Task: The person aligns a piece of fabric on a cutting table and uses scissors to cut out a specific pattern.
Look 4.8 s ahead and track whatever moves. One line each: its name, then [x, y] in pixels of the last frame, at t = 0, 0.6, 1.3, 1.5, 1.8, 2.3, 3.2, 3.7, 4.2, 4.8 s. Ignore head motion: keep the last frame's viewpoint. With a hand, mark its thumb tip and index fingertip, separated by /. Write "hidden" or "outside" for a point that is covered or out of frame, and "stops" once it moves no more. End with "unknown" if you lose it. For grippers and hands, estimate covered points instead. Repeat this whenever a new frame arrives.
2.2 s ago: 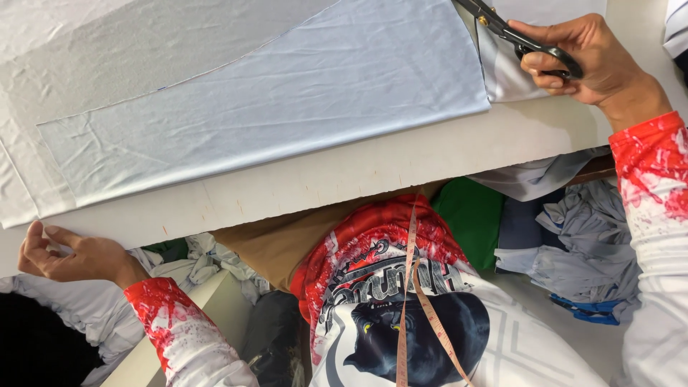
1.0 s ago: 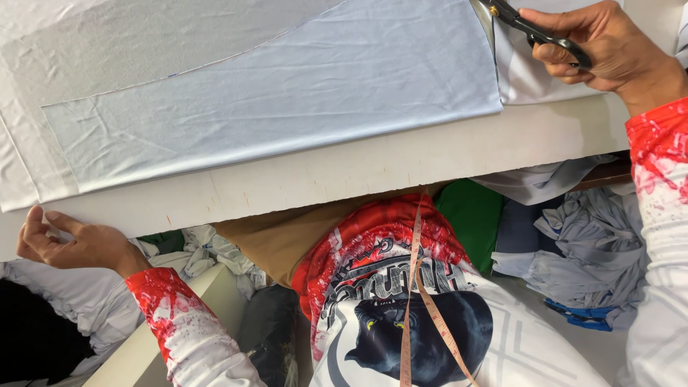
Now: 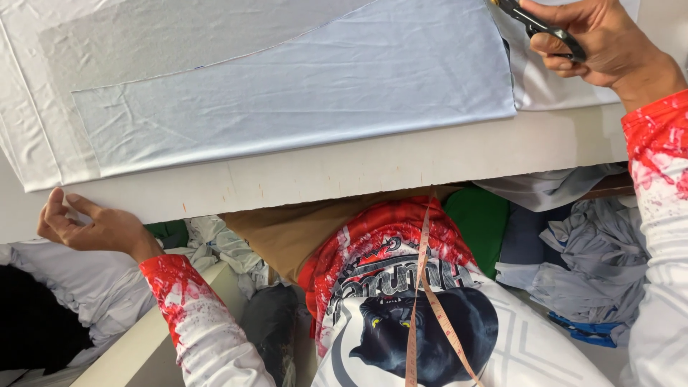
black tailor's scissors: [531, 22] [517, 19] [505, 2] [493, 1] outside outside outside outside outside outside
folded light blue and white fabric: [310, 88] [310, 88] [310, 88] [310, 88] [310, 88] [310, 88] [310, 88] [310, 88] [305, 89] [270, 107]
left hand: [67, 197]/[61, 190] [67, 199]/[60, 191] [66, 201]/[58, 193] [66, 203]/[59, 194] [67, 205]/[58, 195] [66, 210]/[56, 199] [64, 212]/[59, 204] [76, 162]/[42, 171] [141, 123]/[75, 129] [100, 130]/[31, 128]
right hand: [538, 44]/[518, 5] [518, 43]/[504, 5] [503, 19]/outside [494, 18]/outside [490, 7]/outside [495, 9]/outside outside [564, 16]/outside [573, 27]/outside [572, 27]/[584, 23]

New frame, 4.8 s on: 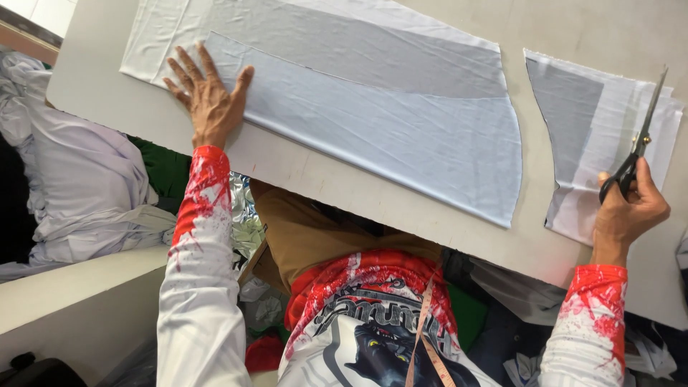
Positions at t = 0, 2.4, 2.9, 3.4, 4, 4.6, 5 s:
black tailor's scissors: [639, 148] [612, 96] [606, 97] [596, 96] [587, 94] [586, 88] [576, 93]
folded light blue and white fabric: [355, 124] [347, 93] stops
right hand: [607, 173]/[617, 174] [670, 115]/[624, 94] [664, 113]/[620, 92] [655, 113]/[608, 89] [642, 109]/[602, 89] [645, 103]/[599, 83] [631, 107]/[591, 87]

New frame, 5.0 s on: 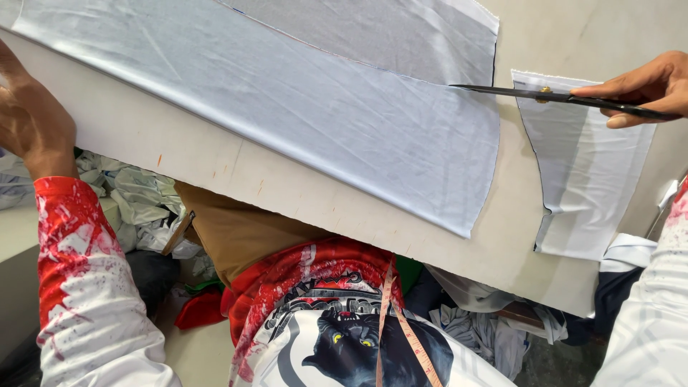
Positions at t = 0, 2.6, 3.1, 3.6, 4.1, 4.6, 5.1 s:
black tailor's scissors: [559, 98] [495, 99] [488, 98] [479, 94] [476, 95] [467, 96] [449, 93]
left hand: outside/[13, 101] outside outside [0, 44]/outside [3, 39]/outside [15, 39]/outside [13, 43]/outside
right hand: [610, 129]/[576, 94] [540, 141]/[517, 104] [530, 139]/[507, 100] [522, 135]/[501, 97] [519, 140]/[497, 98] [509, 140]/[487, 99] [489, 136]/[471, 96]

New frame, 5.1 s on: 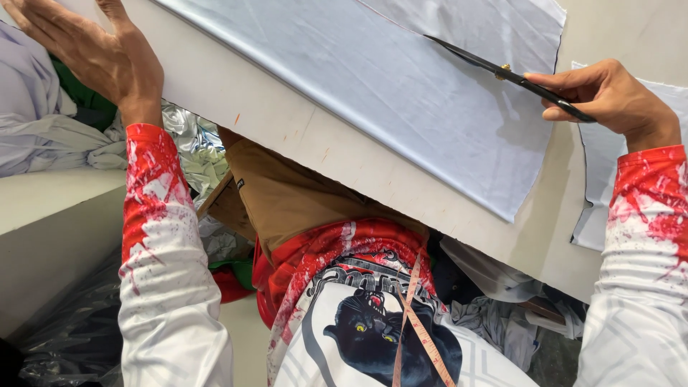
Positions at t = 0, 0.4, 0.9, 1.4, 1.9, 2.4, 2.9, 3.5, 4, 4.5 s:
black tailor's scissors: [509, 75] [490, 68] [473, 63] [457, 54] [444, 50] [429, 42] [415, 39] [399, 30] [381, 19] [374, 14]
right hand: [545, 118]/[529, 80] [526, 112]/[511, 74] [508, 106]/[494, 66] [490, 99]/[477, 60] [476, 94]/[463, 56] [461, 87]/[448, 50] [442, 84]/[431, 44] [427, 75]/[416, 35] [409, 68]/[395, 22] [395, 54]/[380, 10]

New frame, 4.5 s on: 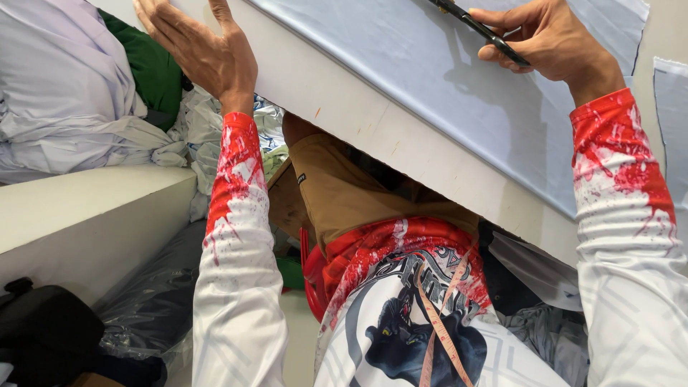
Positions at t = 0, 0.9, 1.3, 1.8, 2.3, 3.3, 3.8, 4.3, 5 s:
black tailor's scissors: [464, 17] [437, 16] [424, 21] [410, 21] [424, 6] hidden hidden hidden outside
left hand: outside [214, 1]/[144, 2] [216, 4]/[148, 6] [218, 3]/[148, 4] [213, 0]/outside outside outside outside outside
right hand: [483, 55]/[469, 14] [460, 35]/[448, 1] [451, 37]/outside [436, 28]/[471, 11] [450, 22]/[450, 22] unknown

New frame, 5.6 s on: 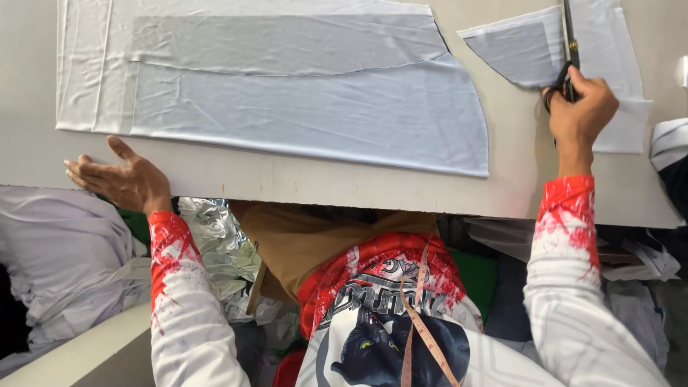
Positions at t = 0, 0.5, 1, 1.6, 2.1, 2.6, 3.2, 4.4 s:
black tailor's scissors: [571, 54] [525, 24] stops
folded light blue and white fabric: [306, 113] [306, 113] [306, 113] [313, 112] [268, 109] [268, 108] [249, 99] [406, 122]
long grey fabric offcut: [296, 41] [296, 41] [255, 35] [277, 42] stops
short grey and white fabric offcut: [597, 65] [487, 47] stops
left hand: [108, 138]/[68, 161] [108, 141]/[71, 161] [111, 144]/[75, 163] [108, 138]/[76, 153] [111, 141]/[80, 155] [111, 142]/[80, 155] [110, 141]/[81, 153] [190, 125]/[146, 126]
right hand: [551, 89]/[568, 66] [450, 33]/[425, 32] [375, 17]/outside [461, 125]/[478, 126] [379, 76]/[388, 71] [354, 96]/[365, 99] [282, 117]/[296, 76] [480, 138]/[493, 87]

